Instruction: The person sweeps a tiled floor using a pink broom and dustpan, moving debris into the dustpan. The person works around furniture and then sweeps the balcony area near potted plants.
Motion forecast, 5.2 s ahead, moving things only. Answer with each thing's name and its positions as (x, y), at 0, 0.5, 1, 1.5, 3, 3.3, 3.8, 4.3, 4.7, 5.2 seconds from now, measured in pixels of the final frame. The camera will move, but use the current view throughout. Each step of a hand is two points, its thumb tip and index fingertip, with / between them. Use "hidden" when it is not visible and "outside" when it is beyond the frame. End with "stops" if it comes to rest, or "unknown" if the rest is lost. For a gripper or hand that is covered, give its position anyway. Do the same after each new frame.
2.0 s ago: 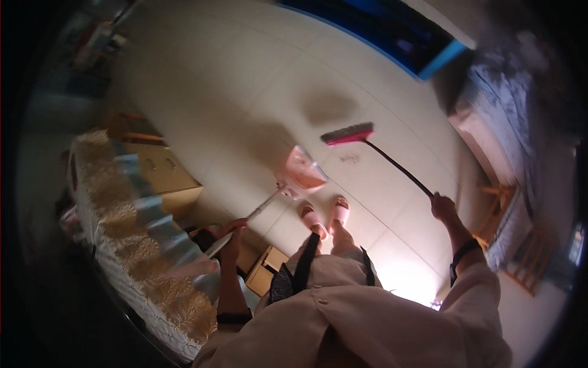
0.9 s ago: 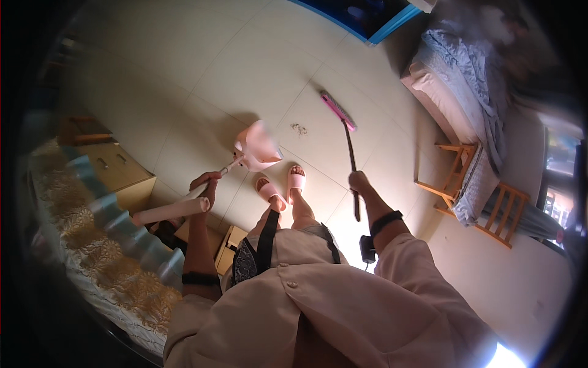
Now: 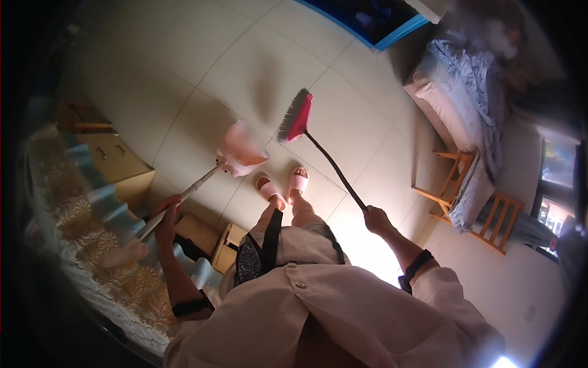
pink broom: (299, 118) (266, 144) (307, 126) (307, 113) (293, 129) (274, 142) (321, 116) (258, 146) (307, 116) (250, 148)
pink long-handled dustpan: (242, 150) (231, 154) (261, 155) (286, 147) (271, 153) (272, 162) (268, 154) (254, 157) (246, 156) (242, 157)
left hand: (173, 205)/(176, 200) (153, 229)/(157, 225) (196, 212)/(198, 209) (233, 179)/(238, 177) (260, 153)/(259, 158) (260, 155)/(258, 158) (243, 165)/(246, 166) (233, 160)/(234, 162) (214, 177)/(218, 174) (211, 178)/(214, 174)
right hand: (365, 210)/(368, 213) (353, 173)/(352, 171) (394, 161)/(397, 163) (358, 181)/(363, 184) (361, 196)/(363, 187) (337, 202)/(338, 199) (364, 190)/(368, 182) (335, 208)/(335, 208) (354, 190)/(358, 184) (331, 208)/(332, 205)

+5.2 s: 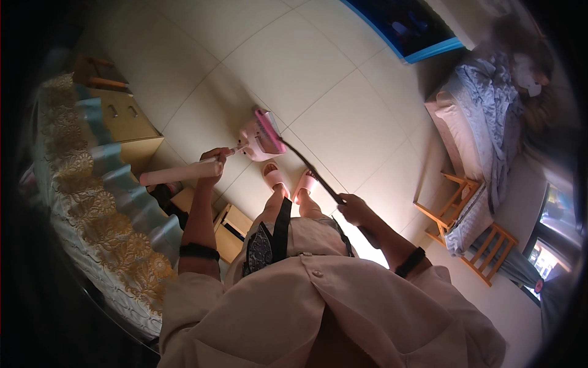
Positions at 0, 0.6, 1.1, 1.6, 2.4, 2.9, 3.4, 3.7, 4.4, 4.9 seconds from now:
pink broom: (270, 132) (289, 118) (252, 109) (235, 111) (233, 114) (276, 218) (243, 156) (282, 224) (318, 257) (350, 265)
pink long-handled dustpan: (260, 139) (243, 147) (238, 150) (230, 158) (259, 196) (282, 221) (289, 227) (292, 232) (290, 232) (295, 228)
left hand: (224, 154)/(228, 151) (197, 175)/(199, 171) (192, 188)/(195, 184) (203, 200)/(204, 197) (265, 250)/(262, 245) (283, 249)/(281, 246) (301, 254)/(299, 250) (299, 257)/(297, 252) (297, 259)/(296, 260) (300, 260)/(296, 258)
right hand: (339, 206)/(340, 204) (326, 194)/(331, 186) (329, 177)/(333, 171) (301, 151)/(302, 143) (305, 116)/(303, 111) (354, 169)/(353, 161) (313, 143)/(312, 137) (345, 176)/(343, 169) (393, 198)/(396, 199) (409, 187)/(409, 191)

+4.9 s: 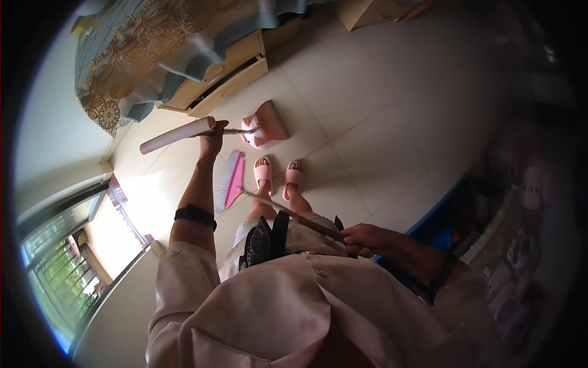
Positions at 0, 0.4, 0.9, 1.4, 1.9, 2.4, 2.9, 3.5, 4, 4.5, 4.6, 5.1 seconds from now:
pink broom: (233, 181) (300, 134) (260, 150) (241, 175) (224, 221) (255, 185) (233, 131) (166, 201) (171, 185) (133, 227) (121, 225) (89, 232)
pink long-handled dustpan: (264, 126) (256, 127) (251, 127) (253, 128) (238, 136) (174, 184) (185, 217) (175, 215) (169, 231) (155, 235) (147, 234) (123, 238)
left hand: (221, 126)/(224, 123) (217, 133)/(221, 130) (219, 132)/(222, 138) (216, 133)/(220, 138) (192, 158)/(198, 159) (137, 256)/(144, 255) (172, 248)/(176, 244) (168, 235)/(170, 231) (171, 254)/(174, 250) (165, 269)/(165, 266) (162, 274)/(162, 270) (147, 278)/(147, 275)
right hand: (347, 241)/(336, 243) (361, 217)/(361, 220) (330, 228)/(330, 227) (327, 242)/(321, 242) (320, 253)/(314, 252) (346, 221)/(349, 222) (281, 174)/(285, 166) (240, 213)/(243, 205) (227, 203)/(231, 196) (187, 216)/(190, 211) (172, 212)/(175, 206) (106, 201)/(106, 199)

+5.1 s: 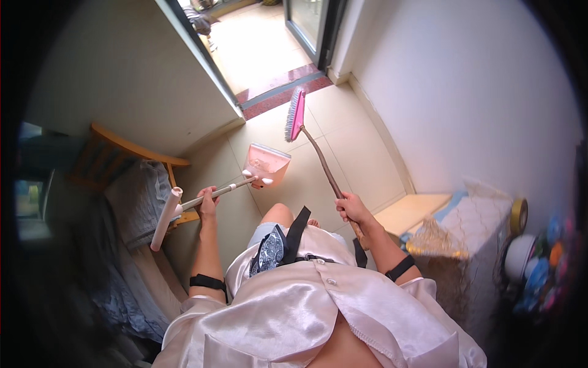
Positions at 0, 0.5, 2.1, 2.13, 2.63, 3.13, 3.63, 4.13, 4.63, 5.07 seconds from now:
pink broom: (297, 116) (255, 109) (221, 46) (219, 47) (194, 136) (202, 149) (212, 140) (200, 132) (229, 124) (215, 102)
pink long-handled dustpan: (266, 166) (240, 125) (210, 109) (211, 108) (203, 160) (189, 177) (185, 177) (198, 174) (196, 179) (209, 166)
left hand: (208, 188)/(212, 188) (171, 160)/(176, 167) (162, 170)/(167, 173) (162, 171)/(167, 174) (141, 263)/(147, 267) (144, 257)/(150, 261) (160, 227)/(166, 230) (166, 215)/(172, 220) (169, 227)/(176, 231) (183, 227)/(189, 229)
right hand: (335, 201)/(337, 202) (308, 131)/(311, 132) (279, 61)/(281, 61) (280, 63)/(282, 64) (262, 134)/(263, 137) (259, 147)/(260, 149) (288, 178)/(288, 167) (262, 155)/(259, 147) (306, 186)/(307, 178) (294, 164)/(295, 156)

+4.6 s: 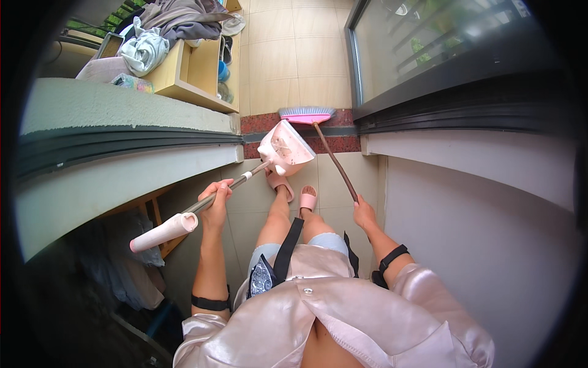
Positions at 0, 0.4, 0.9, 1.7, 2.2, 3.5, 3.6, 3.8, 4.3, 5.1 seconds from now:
pink broom: (308, 117) (304, 91) (318, 62) (275, 34) (284, 15) (281, 16) (272, 20) (267, 20) outside outside
pink long-handled dustpan: (286, 149) (296, 144) (300, 132) (298, 79) (304, 59) (291, 15) (289, 19) (285, 22) (285, 6) (279, 13)
left hand: (224, 184)/(229, 192) (232, 191)/(238, 196) (238, 180)/(243, 184) (248, 138)/(255, 144) (256, 115)/(263, 120) (244, 50)/(250, 54) (243, 50)/(249, 54) (244, 51)/(249, 54) (246, 32)/(251, 36) (243, 33)/(247, 39)
right hand: (355, 202)/(356, 195) (345, 179)/(348, 172) (345, 143)/(349, 136) (342, 93)/(341, 87) (336, 73)/(336, 69) (358, 60)/(355, 56) (350, 58)/(347, 55) (344, 55)/(341, 52) (327, 35)/(326, 32) (329, 37)/(329, 35)

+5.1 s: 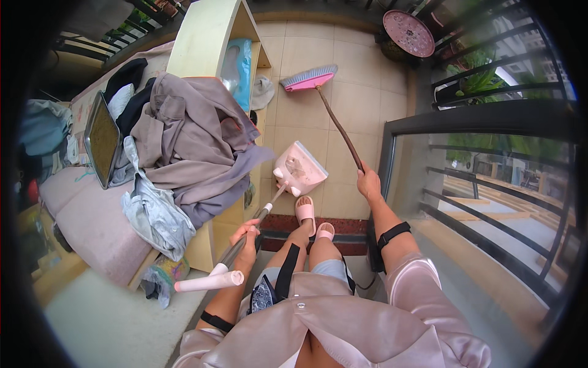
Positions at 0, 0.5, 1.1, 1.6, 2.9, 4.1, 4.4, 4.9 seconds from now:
pink broom: (311, 80) (295, 87) (299, 82) (326, 45) (290, 64) (319, 50) (337, 67) (350, 51)
pink long-handled dustpan: (300, 169) (308, 162) (306, 143) (319, 119) (331, 103) (327, 101) (336, 96) (346, 85)
left hand: (252, 228)/(257, 233) (257, 225)/(261, 230) (258, 210)/(263, 216) (271, 187)/(276, 194) (288, 159)/(294, 165) (280, 141)/(286, 146) (286, 130)/(291, 137) (294, 96)/(298, 102)
right hand: (361, 174)/(364, 164) (361, 161)/(362, 153) (367, 155)/(368, 145) (386, 125)/(385, 116) (368, 145)/(365, 138) (359, 123)/(357, 121) (393, 168)/(391, 165) (380, 130)/(373, 133)

